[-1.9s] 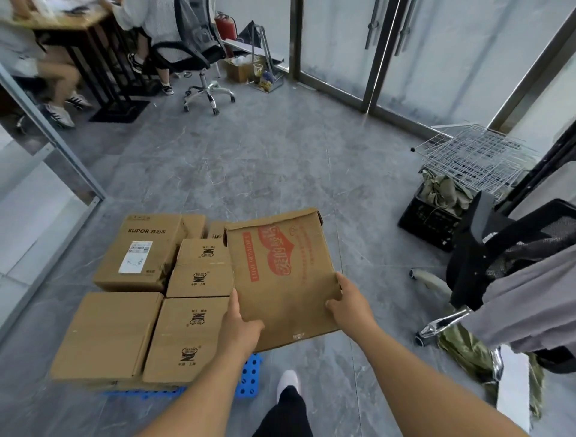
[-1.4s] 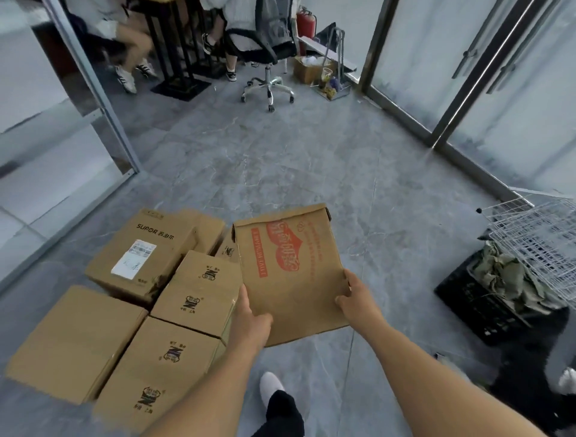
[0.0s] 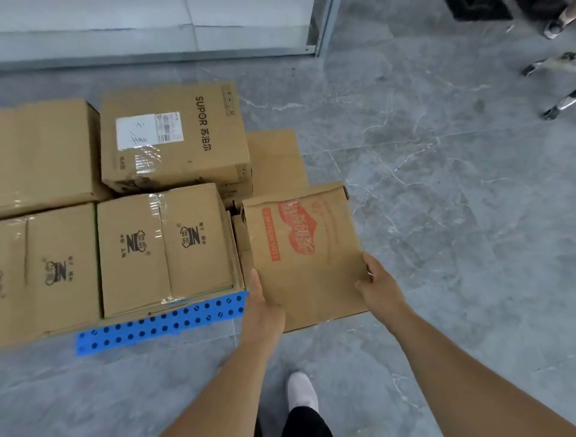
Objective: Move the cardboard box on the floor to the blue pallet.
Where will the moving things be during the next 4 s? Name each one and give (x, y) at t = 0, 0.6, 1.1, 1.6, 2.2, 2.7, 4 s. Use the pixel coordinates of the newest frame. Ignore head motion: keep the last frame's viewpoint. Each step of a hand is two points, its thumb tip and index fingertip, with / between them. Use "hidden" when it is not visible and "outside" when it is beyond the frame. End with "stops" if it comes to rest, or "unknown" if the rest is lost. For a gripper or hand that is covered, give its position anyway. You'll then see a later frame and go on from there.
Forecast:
cardboard box with red print: (306, 256) (277, 244) (273, 243) (269, 241) (269, 241) (269, 241) hidden
left hand: (275, 303)/(251, 264) (257, 280)/(238, 254) (257, 282)/(239, 257) (253, 319)/(235, 292) (161, 374)/(105, 351) outside unknown
right hand: (363, 282)/(363, 250) (321, 259)/(317, 236) (314, 261)/(311, 237) (311, 283)/(309, 252) (224, 327)/(228, 272) outside unknown

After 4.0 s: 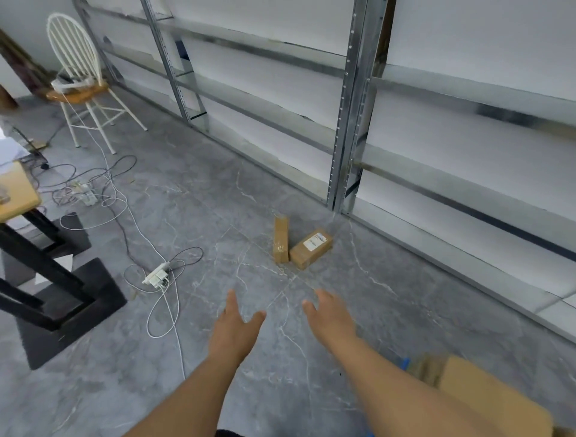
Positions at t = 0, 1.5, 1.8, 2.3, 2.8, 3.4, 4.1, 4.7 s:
long cardboard box with scribbled label: (281, 239) (281, 239) (281, 239) (281, 239) (281, 231) (301, 191) (349, 213) (405, 368)
left hand: (262, 307)/(228, 285) (283, 182)/(269, 181) (275, 204)/(262, 204) (276, 231)/(266, 233) (276, 226)/(277, 228) (299, 181)/(288, 187) (336, 199)/(341, 198) (374, 336)/(406, 335)
right hand: (306, 297)/(314, 291) (301, 183)/(307, 182) (295, 205)/(301, 205) (285, 231)/(291, 233) (285, 227)/(286, 229) (299, 177)/(313, 186) (357, 194)/(372, 210) (380, 386)/(407, 399)

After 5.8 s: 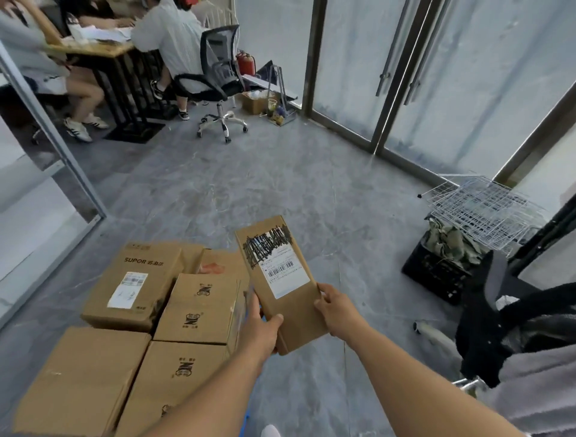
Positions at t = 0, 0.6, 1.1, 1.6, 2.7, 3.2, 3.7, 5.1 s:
long cardboard box with scribbled label: (283, 283) (258, 216) (251, 209) (232, 229) (217, 261) (217, 250) (217, 250) hidden
left hand: (279, 314)/(256, 283) (264, 239)/(238, 229) (261, 225)/(235, 228) (244, 243)/(223, 249) (235, 271)/(220, 278) (237, 258)/(225, 265) (238, 263)/(224, 281) outside
right hand: (317, 297)/(314, 282) (286, 221)/(276, 217) (272, 209)/(263, 208) (252, 226)/(245, 227) (242, 261)/(232, 260) (240, 249)/(233, 248) (236, 243)/(225, 246) outside

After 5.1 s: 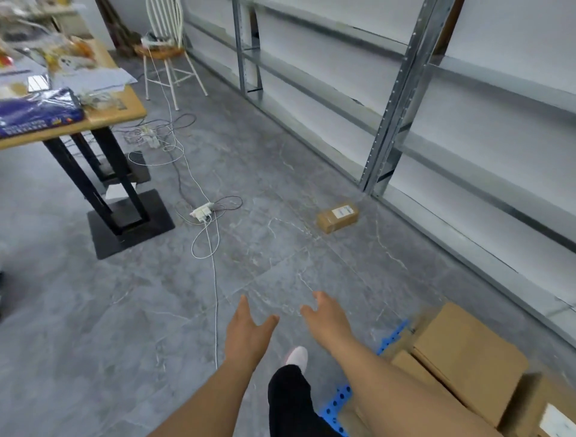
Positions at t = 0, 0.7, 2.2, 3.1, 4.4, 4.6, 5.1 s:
small cardboard box with white and blue label: (337, 216) (337, 216) (337, 216) (337, 217) (408, 154) (429, 157) (511, 185)
left hand: (274, 311)/(241, 291) (288, 170)/(269, 164) (354, 148)/(346, 147) (331, 210)/(327, 206) (387, 140)/(399, 142) (408, 141)/(422, 143) (482, 164)/(502, 167)
right hand: (303, 303)/(312, 291) (305, 168)/(317, 172) (363, 146)/(370, 156) (340, 214)/(343, 222) (393, 147)/(402, 151) (413, 149)/(423, 153) (491, 177)/(507, 180)

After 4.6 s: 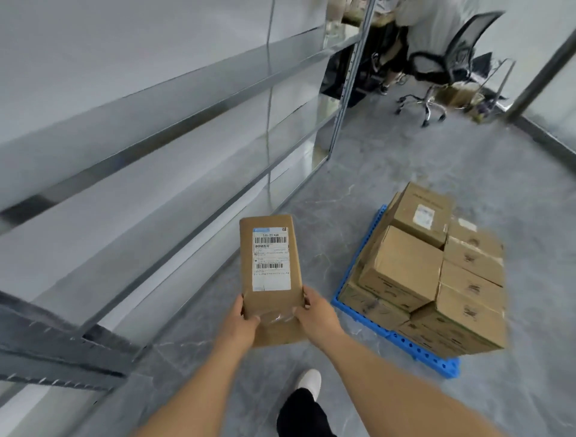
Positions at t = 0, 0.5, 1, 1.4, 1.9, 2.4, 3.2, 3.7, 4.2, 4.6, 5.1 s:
small cardboard box with white and blue label: (272, 278) (354, 197) (382, 186) (380, 162) (386, 130) (422, 126) (428, 167) (424, 197) (423, 202) (424, 201) (426, 195)
left hand: (257, 314)/(247, 288) (340, 220)/(336, 202) (367, 202)/(364, 185) (364, 172)/(366, 163) (366, 134)/(372, 128) (402, 123)/(411, 123) (414, 158)/(424, 163) (409, 186)/(418, 191) (405, 191)/(414, 196) (408, 192)/(419, 197) (415, 185)/(422, 189)
right hand: (298, 308)/(292, 289) (375, 218)/(371, 204) (396, 206)/(399, 197) (387, 176)/(392, 170) (386, 141)/(395, 137) (416, 134)/(423, 135) (417, 164)/(419, 169) (412, 191)/(413, 201) (410, 193)/(410, 203) (410, 191)/(410, 202) (419, 191)/(418, 198)

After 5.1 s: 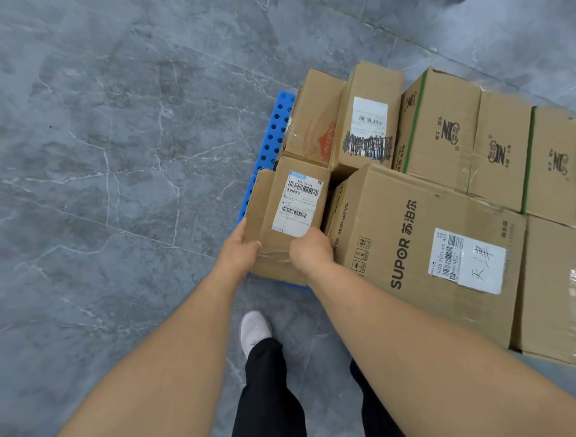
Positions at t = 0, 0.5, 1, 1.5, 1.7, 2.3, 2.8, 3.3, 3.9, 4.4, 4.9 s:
large cardboard box with handwritten numbers: (418, 285) (418, 285) (418, 285) (418, 285) (418, 285) (418, 285) (418, 285) (418, 285) (418, 285) (414, 271) (413, 268)
left hand: (256, 244)/(246, 217) (276, 253)/(231, 234) (473, 430)/(343, 397) outside outside outside outside outside (535, 352)/(507, 364) (517, 348)/(497, 350) (516, 345)/(497, 349)
right hand: (302, 244)/(306, 238) (303, 242)/(316, 236) (553, 397)/(508, 346) outside outside outside outside outside (552, 256)/(534, 248) (528, 251)/(528, 254) (521, 248)/(530, 251)

